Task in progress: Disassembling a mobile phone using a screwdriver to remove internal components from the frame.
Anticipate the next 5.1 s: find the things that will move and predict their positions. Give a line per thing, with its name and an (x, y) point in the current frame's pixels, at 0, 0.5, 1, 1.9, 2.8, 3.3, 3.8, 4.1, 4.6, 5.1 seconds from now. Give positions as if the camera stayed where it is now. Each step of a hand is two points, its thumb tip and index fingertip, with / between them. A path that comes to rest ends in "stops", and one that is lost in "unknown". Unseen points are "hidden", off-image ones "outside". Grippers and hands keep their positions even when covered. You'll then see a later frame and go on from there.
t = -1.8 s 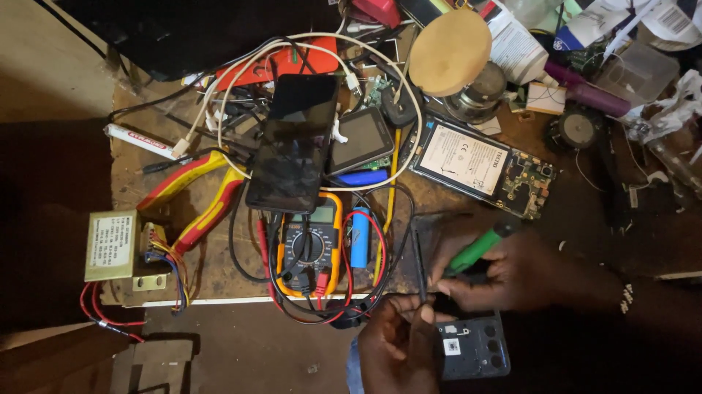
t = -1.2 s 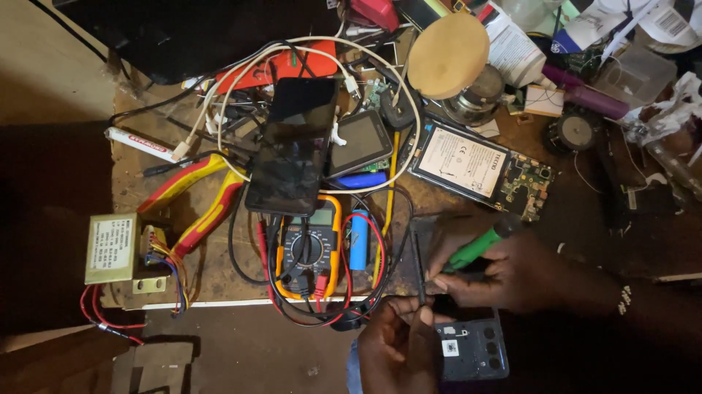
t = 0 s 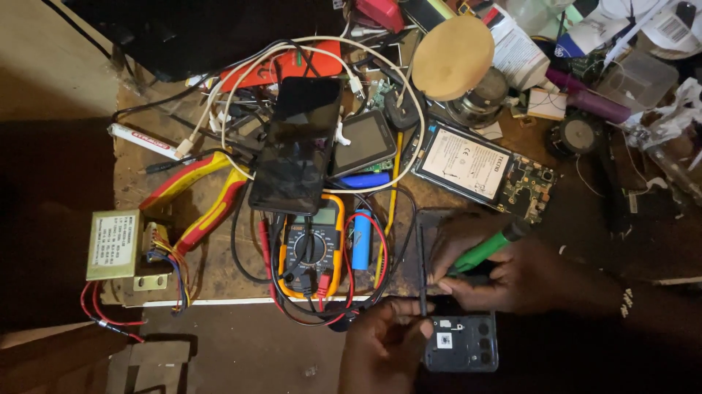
green-handled screwdriver: (480, 253) (477, 248) (483, 254) (483, 241) (485, 227) (494, 249) (465, 237) (476, 249) (490, 252) (470, 240)
dark phone frame with camera cutouts: (461, 320) (458, 319) (460, 319) (460, 318) (461, 316) (458, 323) (450, 315) (458, 350) (457, 360) (458, 358)
left hand: (429, 323)/(429, 309) (428, 319)/(430, 307) (430, 319)/(433, 308) (426, 319)/(434, 307) (429, 317)/(435, 305) (428, 320)/(430, 312) (410, 293)/(418, 313) (429, 312)/(441, 323) (424, 305)/(442, 324) (421, 306)/(438, 328)
right hand: (438, 285)/(431, 283) (436, 282)/(431, 277) (436, 286)/(435, 283) (431, 265)/(432, 267) (431, 245)/(430, 239) (447, 262)/(438, 257) (440, 260)/(426, 248) (443, 279)/(429, 271) (449, 281)/(444, 282) (439, 274)/(440, 272)

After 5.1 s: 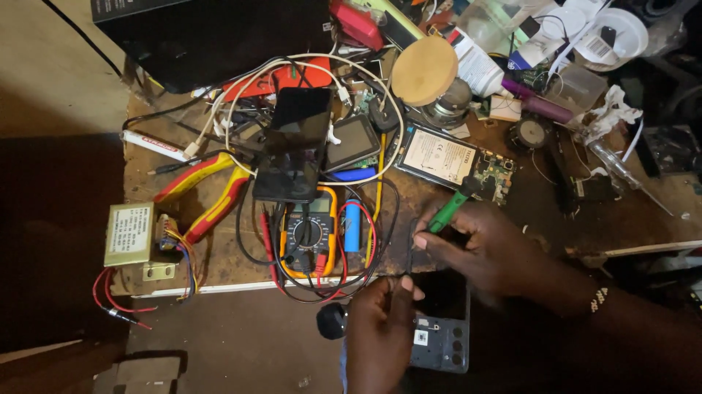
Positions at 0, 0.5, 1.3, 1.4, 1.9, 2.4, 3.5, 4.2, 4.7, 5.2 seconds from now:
green-handled screwdriver: (443, 216) (442, 210) (437, 216) (439, 212) (446, 201) (435, 213) (435, 215) (442, 206) (443, 200) (438, 209)
right hand: (419, 246)/(419, 245) (418, 238)/(420, 245) (412, 246)/(416, 247) (414, 241)/(414, 246) (420, 231)/(419, 234) (414, 245)/(407, 247) (410, 245)/(406, 245) (414, 232)/(420, 238) (415, 226)/(420, 236) (412, 238)/(415, 244)

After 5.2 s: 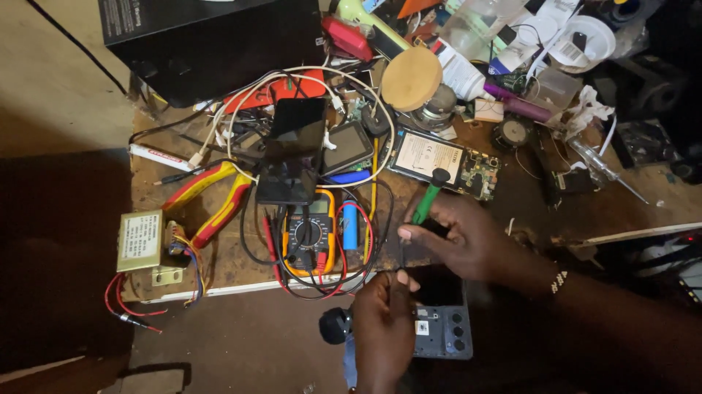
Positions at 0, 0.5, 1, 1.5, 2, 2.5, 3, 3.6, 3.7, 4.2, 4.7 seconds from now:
green-handled screwdriver: (426, 204) (432, 196) (430, 196) (434, 190) (425, 196) (430, 191) (421, 200) (419, 208) (424, 198) (431, 195) (462, 189)
right hand: (403, 231)/(406, 237) (406, 220)/(412, 227) (406, 220)/(406, 226) (410, 213)/(413, 223) (404, 222)/(407, 231) (405, 213)/(409, 222) (402, 226)/(390, 214) (401, 236)/(403, 241) (404, 226)/(406, 233) (406, 217)/(410, 222) (430, 210)/(421, 203)

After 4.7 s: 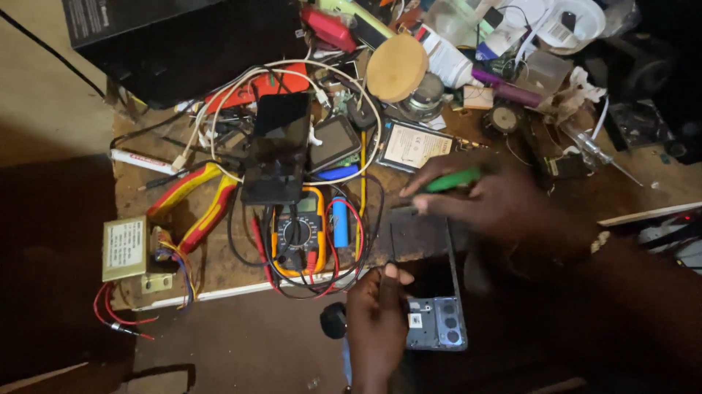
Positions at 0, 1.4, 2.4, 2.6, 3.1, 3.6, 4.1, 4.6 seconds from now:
green-handled screwdriver: (448, 183) (395, 247) (398, 256) (395, 248) (394, 246) (395, 245) (395, 238) (397, 263)
dark phone frame with camera cutouts: (431, 304) (426, 287) stops
right hand: (416, 205)/(407, 199) (405, 248)/(404, 238) (404, 256)/(409, 251) (404, 249)/(405, 245) (400, 245)/(405, 245) (400, 246)/(416, 245) (402, 238)/(394, 232) (417, 258)/(412, 264)

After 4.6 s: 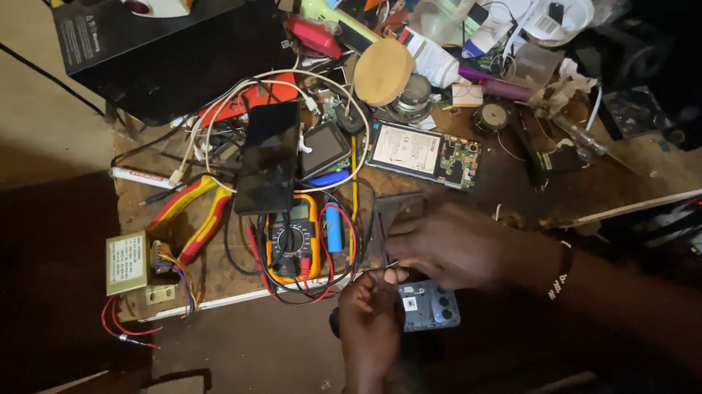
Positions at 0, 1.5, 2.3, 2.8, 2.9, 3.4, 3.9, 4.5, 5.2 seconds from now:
green-handled screwdriver: (393, 264) (391, 259) (390, 248) (389, 258) (388, 258) hidden hidden hidden hidden
left hand: (390, 273)/(404, 278) (392, 273)/(405, 276) (392, 273)/(405, 275) (394, 273)/(406, 274) (394, 273)/(406, 275) (399, 279)/(410, 284) (368, 292)/(382, 281) (383, 299)/(396, 290) (365, 289)/(386, 290)
right hand: (413, 258)/(407, 264) (403, 260)/(398, 254) (399, 245)/(389, 241) (399, 256)/(398, 257) (396, 257)/(398, 258) outside unknown

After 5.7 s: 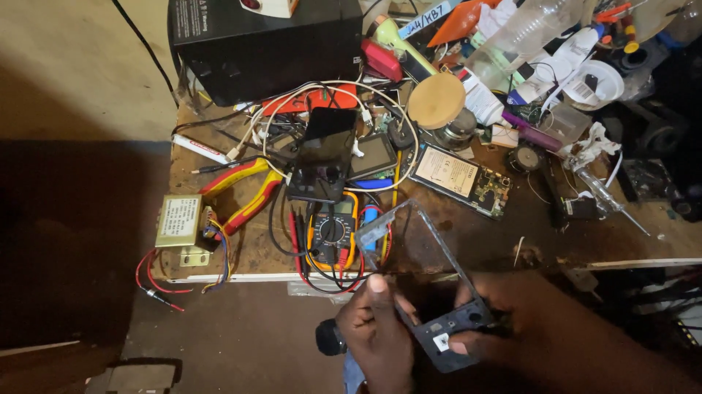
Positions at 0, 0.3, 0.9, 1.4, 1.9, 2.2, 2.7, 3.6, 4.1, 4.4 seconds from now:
green-handled screwdriver: hidden hidden hidden hidden hidden hidden hidden (521, 356) (500, 384) (502, 380)
dark phone frame with camera cutouts: (445, 321) (448, 314) (451, 296) (436, 319) (436, 328) (419, 350) (431, 348) (428, 355) (427, 359) (429, 361)
left hand: (373, 279)/(412, 316) (384, 278)/(411, 305) (411, 284)/(423, 274) (362, 281)/(403, 315) (351, 283)/(394, 266) (352, 291)/(439, 241) (378, 283)/(426, 256) (381, 288)/(432, 267) (390, 296)/(453, 261) (390, 296)/(452, 259)
right hand: (452, 346)/(472, 336) (451, 338)/(467, 323) (455, 321)/(463, 307) (439, 345)/(445, 331) (436, 361)/(445, 345) (433, 384)/(417, 346) (470, 338)/(458, 335) (478, 371)/(434, 304) (434, 371)/(426, 363) (430, 367)/(422, 356)

